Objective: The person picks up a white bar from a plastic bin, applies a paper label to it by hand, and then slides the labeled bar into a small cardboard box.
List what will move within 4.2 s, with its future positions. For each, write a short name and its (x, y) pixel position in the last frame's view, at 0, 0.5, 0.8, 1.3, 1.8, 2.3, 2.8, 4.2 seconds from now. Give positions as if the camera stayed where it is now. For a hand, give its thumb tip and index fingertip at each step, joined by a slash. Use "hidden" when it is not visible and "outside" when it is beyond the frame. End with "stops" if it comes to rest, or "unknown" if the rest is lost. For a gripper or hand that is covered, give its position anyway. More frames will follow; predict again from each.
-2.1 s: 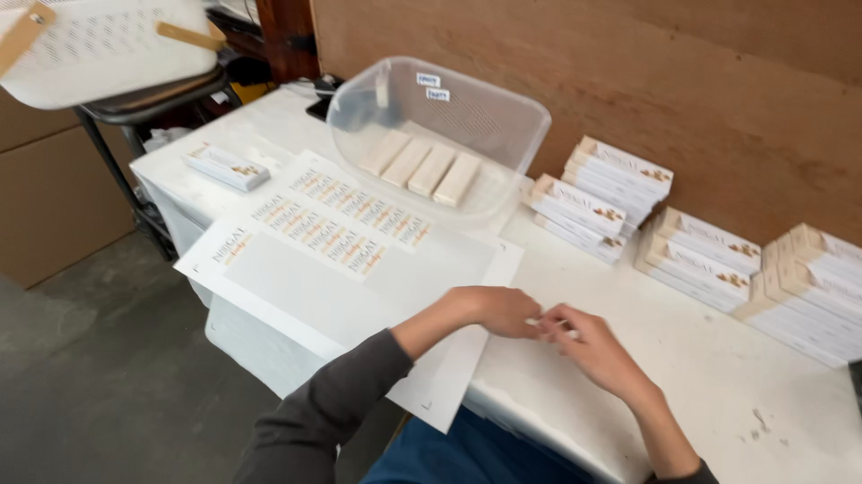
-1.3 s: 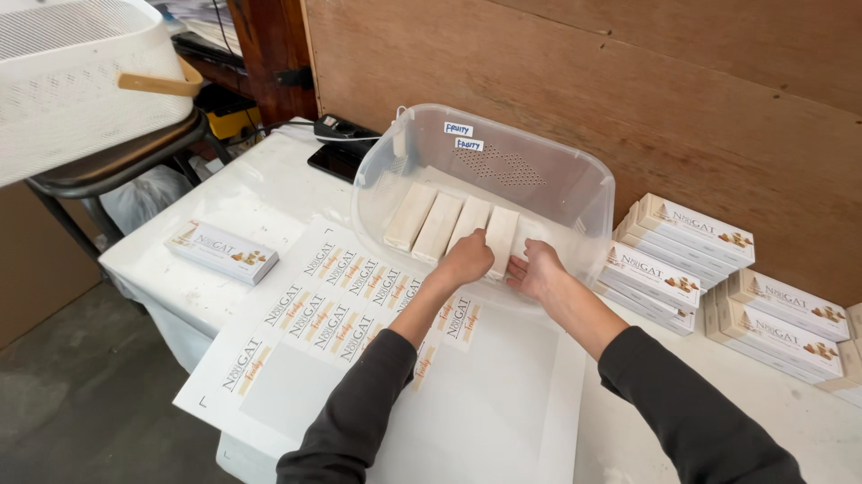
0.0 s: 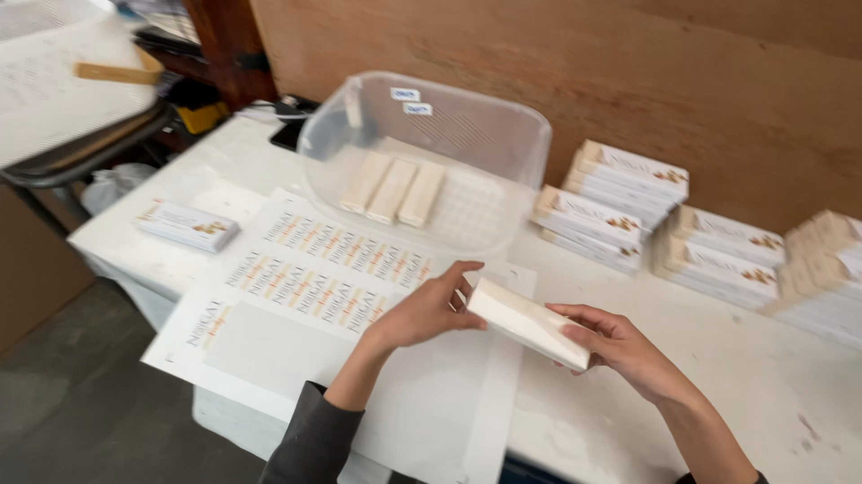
white wrapped nougat bar: (528, 323) (667, 423) (702, 431) (701, 430) (707, 432) (697, 425) (669, 408) (666, 412)
left hand: (486, 325)/(485, 267) (611, 425)/(600, 383) (639, 421)/(630, 373) (620, 422)/(624, 395) (648, 438)/(680, 401) (660, 442)/(656, 391) (738, 416)/(714, 409) (723, 412)/(722, 414)
right hand: (566, 328)/(542, 310) (689, 453)/(689, 402) (724, 466)/(735, 416) (730, 476)/(764, 444) (699, 465)/(738, 422) (705, 460)/(746, 428) (740, 468)/(744, 447) (752, 469)/(744, 454)

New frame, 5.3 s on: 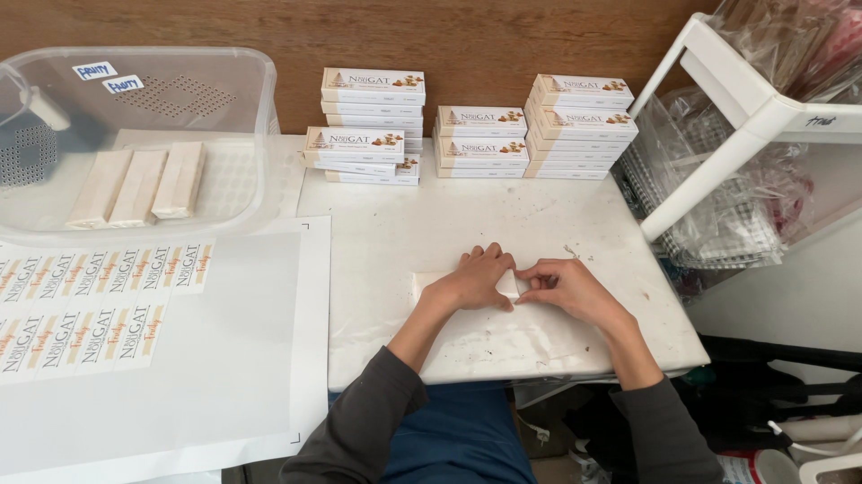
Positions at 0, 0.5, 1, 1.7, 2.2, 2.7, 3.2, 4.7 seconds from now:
left hand: (507, 311)/(513, 272) (506, 311)/(512, 272) (460, 301)/(437, 262) (434, 322)/(409, 283) (398, 340)/(381, 298) (137, 383)/(112, 366) (122, 378)/(112, 357) (124, 375)/(123, 359)
right hand: (521, 301)/(518, 280) (522, 296)/(516, 286) (529, 310)/(529, 280) (508, 309)/(518, 279) (468, 315)/(472, 283) (199, 369)/(187, 354) (137, 363)/(130, 355) (142, 367)/(146, 359)

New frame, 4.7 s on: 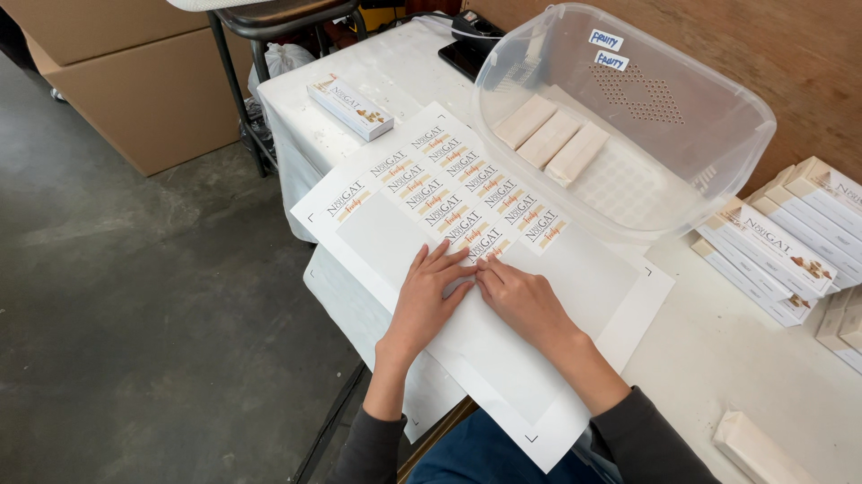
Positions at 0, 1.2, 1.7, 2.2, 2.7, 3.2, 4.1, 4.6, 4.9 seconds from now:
Nougat Fruity paper label: (490, 246) (490, 244) (489, 241) (508, 228) (533, 231) (698, 357) outside outside outside
left hand: (475, 284)/(479, 270) (483, 268)/(478, 270) (501, 269)/(465, 226) (505, 273)/(479, 235) (503, 273)/(488, 241) (671, 372)/(672, 386) (814, 480)/outside (795, 468)/(794, 448) (790, 472)/(792, 470)
right hand: (480, 284)/(483, 279) (488, 277)/(484, 265) (488, 254)/(484, 251) (531, 228)/(526, 228) (561, 234)/(562, 231) (684, 385)/(688, 391) outside outside outside

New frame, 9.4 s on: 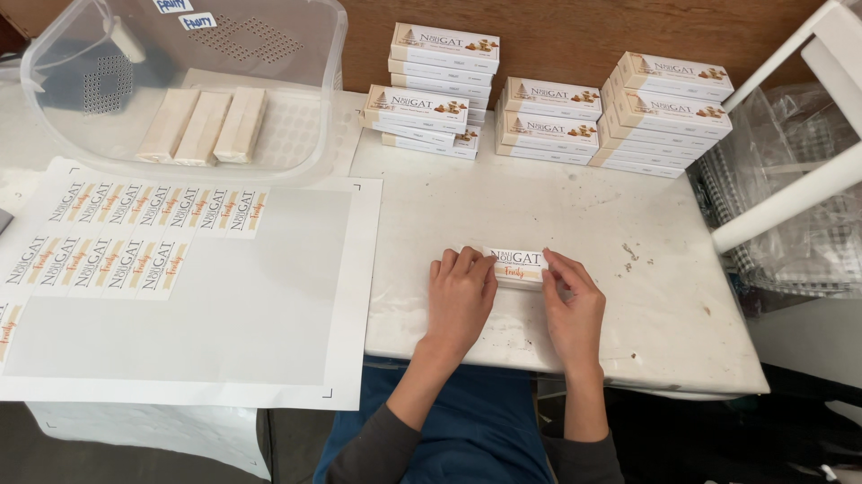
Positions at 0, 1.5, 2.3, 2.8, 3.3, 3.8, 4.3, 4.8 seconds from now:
left hand: (487, 271)/(494, 263) (489, 276)/(495, 267) (485, 282)/(483, 243) (494, 300)/(484, 258) (515, 295)/(522, 262) (518, 293)/(538, 264) (544, 317)/(558, 285) (478, 294)/(469, 243)
right hand: (545, 274)/(543, 252) (543, 275)/(541, 254) (545, 275)/(542, 253) (546, 277)/(542, 254) (547, 275)/(540, 256) (571, 280)/(576, 242) (582, 280)/(596, 240) (497, 291)/(498, 250)

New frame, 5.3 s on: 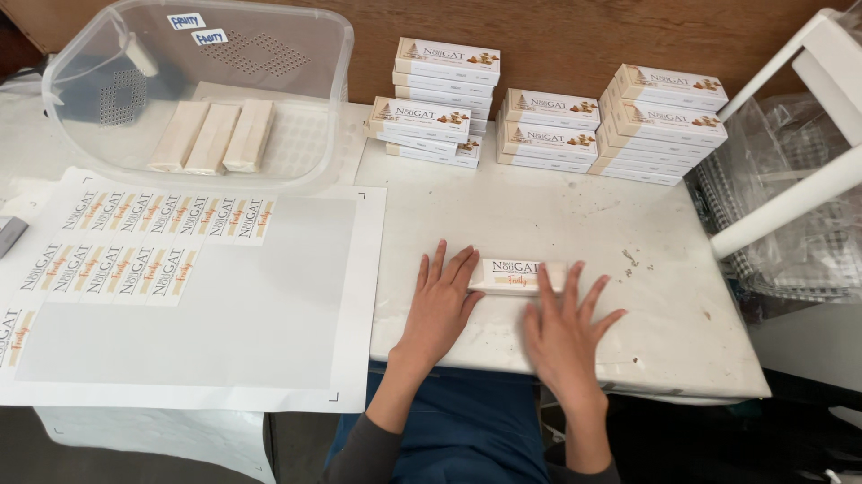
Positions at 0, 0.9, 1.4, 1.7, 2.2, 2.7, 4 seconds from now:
white wrapped nougat bar: (513, 277) (513, 277) (515, 276) (514, 273) (505, 273) (499, 271) (495, 268)
Nougat Fruity paper label: (515, 273) (515, 273) (505, 267) (500, 264) (490, 264) (484, 264) (494, 264)
left hand: (480, 290)/(475, 254) (481, 294)/(490, 281) (551, 286)/(544, 257) (568, 263)/(559, 273) (550, 315)/(561, 276) (546, 309)/(555, 273) (384, 144)/(361, 113)
right hand: (526, 304)/(542, 261) (544, 307)/(544, 263) (567, 302)/(575, 286) (562, 299)/(565, 291) (561, 300)/(559, 292) (555, 295)/(553, 282) (485, 150)/(484, 133)

